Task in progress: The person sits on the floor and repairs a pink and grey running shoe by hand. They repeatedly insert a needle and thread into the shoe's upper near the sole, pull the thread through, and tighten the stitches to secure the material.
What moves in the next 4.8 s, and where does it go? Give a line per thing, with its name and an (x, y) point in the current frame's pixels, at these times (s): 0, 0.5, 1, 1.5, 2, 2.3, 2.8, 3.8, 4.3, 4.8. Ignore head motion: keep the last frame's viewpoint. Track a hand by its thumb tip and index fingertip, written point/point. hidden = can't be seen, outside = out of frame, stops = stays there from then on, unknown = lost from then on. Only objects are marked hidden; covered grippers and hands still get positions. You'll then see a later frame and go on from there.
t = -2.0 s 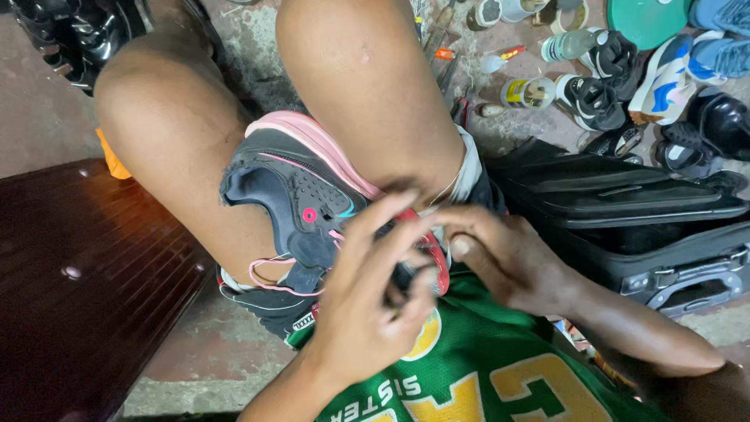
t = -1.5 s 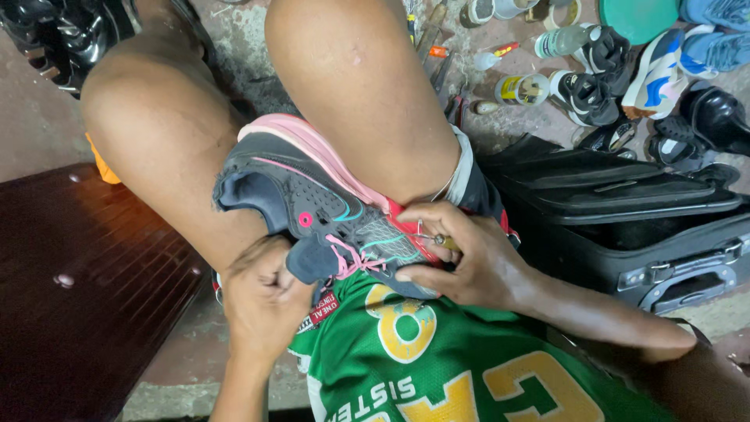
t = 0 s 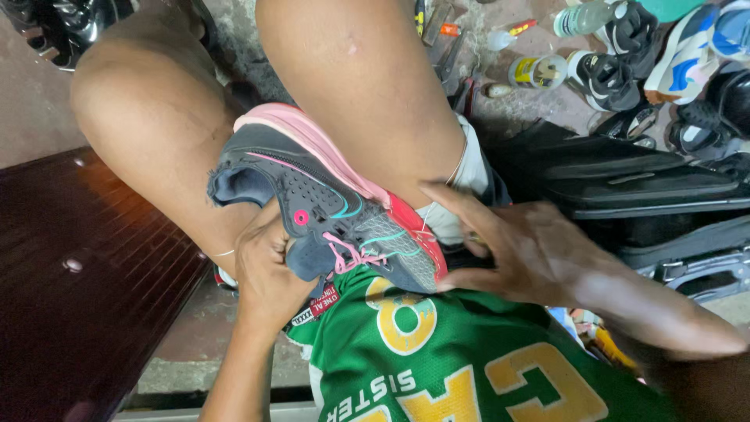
pink and grey running shoe: (326, 204) (325, 202) (320, 197) (301, 171) (330, 194) (326, 203) (323, 206) (319, 194) (327, 201) (326, 199)
brass-handled stitching awl: (471, 244) (461, 233) (437, 201) (366, 146) (415, 201) (439, 229) (427, 235) (438, 224) (444, 218) (449, 223)
white stitching thread: (427, 227) (427, 232) (446, 165) (220, 241) (443, 178) (447, 180) (447, 180) (447, 180) (287, 244) (278, 270)
left hand: (331, 239)/(327, 216) (327, 249)/(332, 214) (337, 242)/(335, 223) (327, 229)/(330, 202) (382, 239)/(360, 235) (369, 257)/(360, 267) (368, 254)/(365, 254) (361, 260)/(340, 244) (235, 293)/(239, 258) (264, 241)/(279, 242)
right hand: (453, 287)/(435, 190) (456, 253)/(458, 230) (414, 209)/(424, 230) (340, 163)/(375, 179) (502, 169)/(476, 153) (457, 240)/(432, 221) (453, 248)/(423, 226) (414, 232)/(407, 214) (425, 226)/(427, 216) (427, 228)/(428, 221)

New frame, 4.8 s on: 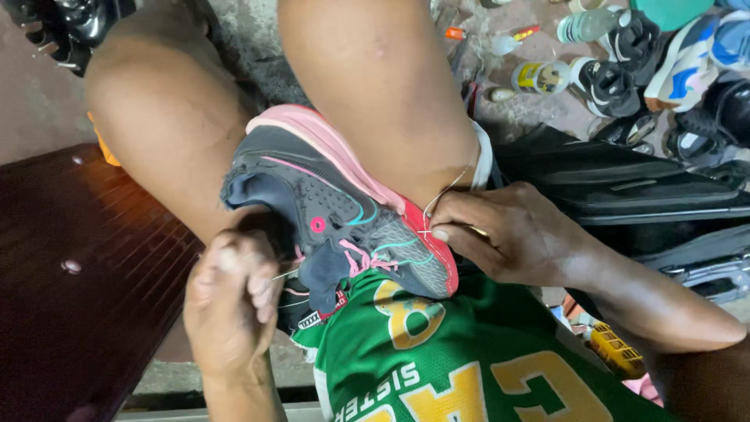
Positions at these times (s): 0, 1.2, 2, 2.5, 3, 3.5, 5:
brass-handled stitching awl: (462, 230) (437, 214) (460, 215) (473, 217) (448, 228) (462, 235) (446, 234)
white stitching thread: (286, 274) (440, 192) (442, 203) (443, 200) (410, 224) (422, 246) (237, 259)
left hand: (274, 246)/(289, 246) (356, 260)/(355, 230) (355, 259)/(353, 230) (453, 280)/(428, 254) (391, 232)/(387, 198) (452, 277)/(418, 171) (178, 263)/(176, 322)
right hand: (440, 234)/(440, 227) (440, 238)/(461, 216) (468, 224)/(500, 204) (481, 220)/(524, 207) (449, 244)/(446, 221) (447, 245)/(443, 230) (408, 262)/(410, 206)

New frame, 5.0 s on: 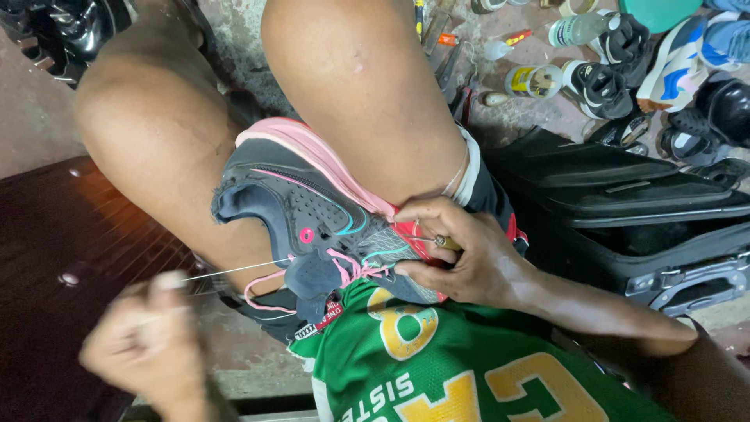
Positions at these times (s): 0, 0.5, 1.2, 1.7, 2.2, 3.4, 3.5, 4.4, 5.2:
pink and grey running shoe: (326, 216) (329, 214) (327, 217) (324, 209) (307, 205) (314, 230) (313, 230) (322, 213) (332, 220)
brass-handled stitching awl: (441, 240) (471, 240) (504, 199) (394, 198) (374, 187) (411, 267) (411, 265) hidden (460, 239)
white stitching thread: (232, 271) (425, 213) (233, 256) (225, 251) (208, 253) (421, 190) (421, 190) (421, 190) (289, 274)
left hand: (174, 276)/(172, 334) (333, 279)/(329, 250) (334, 277)/(333, 239) (349, 259)/(341, 231) (329, 254)/(328, 218) (343, 277)/(339, 262) (342, 277)/(340, 263) (370, 264)/(365, 262) (253, 309)/(262, 267)
right hand: (403, 270)/(404, 214) (455, 278)/(439, 183) (480, 214)/(489, 223) (359, 211)/(386, 217) (340, 195)/(360, 200) (438, 274)/(409, 258) (440, 275)/(411, 256) (433, 264)/(404, 236) (440, 248)/(433, 236)

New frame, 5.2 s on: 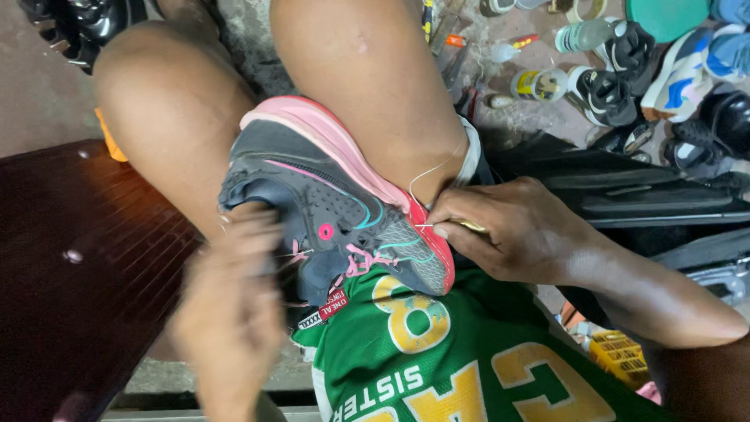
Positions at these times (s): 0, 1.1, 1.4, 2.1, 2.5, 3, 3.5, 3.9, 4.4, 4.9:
pink and grey running shoe: (335, 202) (328, 202) (330, 204) (333, 203) (329, 205) (328, 203) (326, 198) (326, 195) (320, 198) (317, 201)
brass-handled stitching awl: (459, 225) hidden hidden hidden (435, 205) (446, 211) (457, 217) (470, 228) (486, 232) (624, 67)
white stitching thread: (291, 254) (426, 173) (426, 174) (430, 171) (419, 178) (417, 176) (418, 202) (398, 222) (424, 247) (462, 130)
left hand: (254, 283)/(265, 243) (347, 247)/(350, 224) (348, 252)/(353, 227) (349, 251)/(352, 226) (349, 257)/(348, 234) (349, 254)/(350, 225) (415, 276)/(401, 255) (390, 228)/(388, 214) (436, 269)/(426, 175) (439, 266)/(384, 160)
right hand: (439, 234)/(434, 221) (434, 245)/(432, 227) (452, 239)/(438, 210) (429, 227)/(479, 208) (461, 233)/(447, 214) (434, 238)/(470, 202) (483, 227)/(496, 202) (442, 247)/(429, 213) (463, 246)/(453, 231) (624, 6)/(612, 22)

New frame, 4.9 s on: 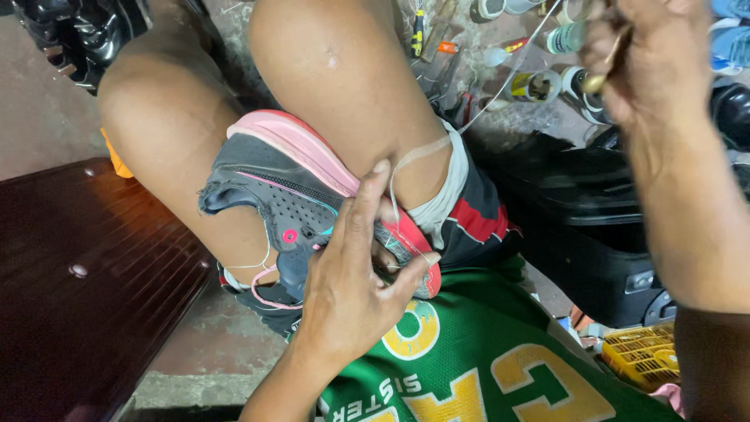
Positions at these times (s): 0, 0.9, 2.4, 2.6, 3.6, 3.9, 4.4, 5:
brass-handled stitching awl: (607, 63) (458, 216) (432, 221) (460, 201) (354, 159) (504, 138) (452, 231) (407, 230)
white stitching thread: (455, 134) (410, 188) (409, 229) (233, 247) (239, 246) (419, 185) stops
left hand: (431, 266)/(371, 164) (237, 252)/(248, 239) (333, 249)/(328, 224) (308, 234)/(319, 223) (335, 254)/(335, 231) (366, 272)/(348, 219) (353, 259)/(350, 240) (354, 254)/(351, 243)
right hand: (602, 5)/(592, 21) (477, 212)/(443, 177) (422, 254)/(428, 216) (429, 215)/(439, 215) (326, 173)/(354, 183) (447, 151)/(465, 126) (411, 256)/(431, 243) (434, 239)/(410, 219)

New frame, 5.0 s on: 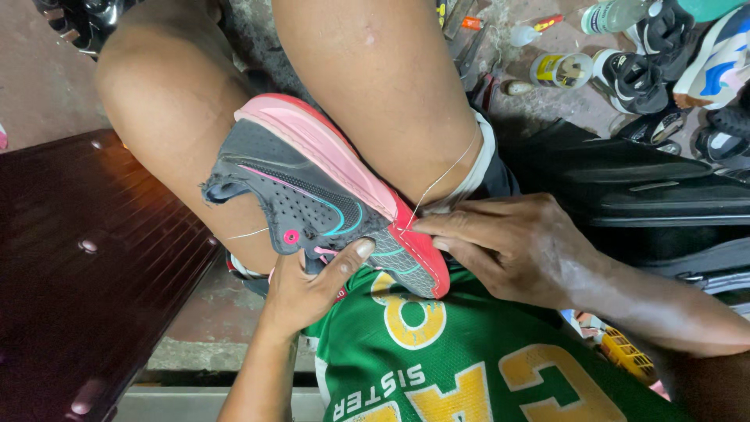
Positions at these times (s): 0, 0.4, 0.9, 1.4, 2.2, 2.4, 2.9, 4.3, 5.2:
brass-handled stitching awl: (420, 232) (406, 229) hidden hidden hidden (441, 218) (451, 215) (430, 211) hidden
white stitching thread: (436, 183) (436, 183) (436, 183) (436, 183) (259, 235) (248, 251) (416, 188) (431, 177) (421, 181)
left hand: (363, 250)/(360, 238) (361, 251)/(354, 241) (371, 249)/(363, 229) (372, 238)/(367, 234) (232, 264)/(233, 254) (179, 274)/(173, 260) (286, 257)/(286, 243) (354, 253)/(357, 226) (349, 255)/(340, 216)
right hand: (447, 243)/(423, 221) (442, 243)/(409, 219) (472, 246)/(413, 222) (426, 247)/(405, 219) (427, 226)/(423, 215) (425, 224)/(427, 218) (429, 228)/(429, 216) (416, 232)/(469, 211) (448, 222)/(432, 213)

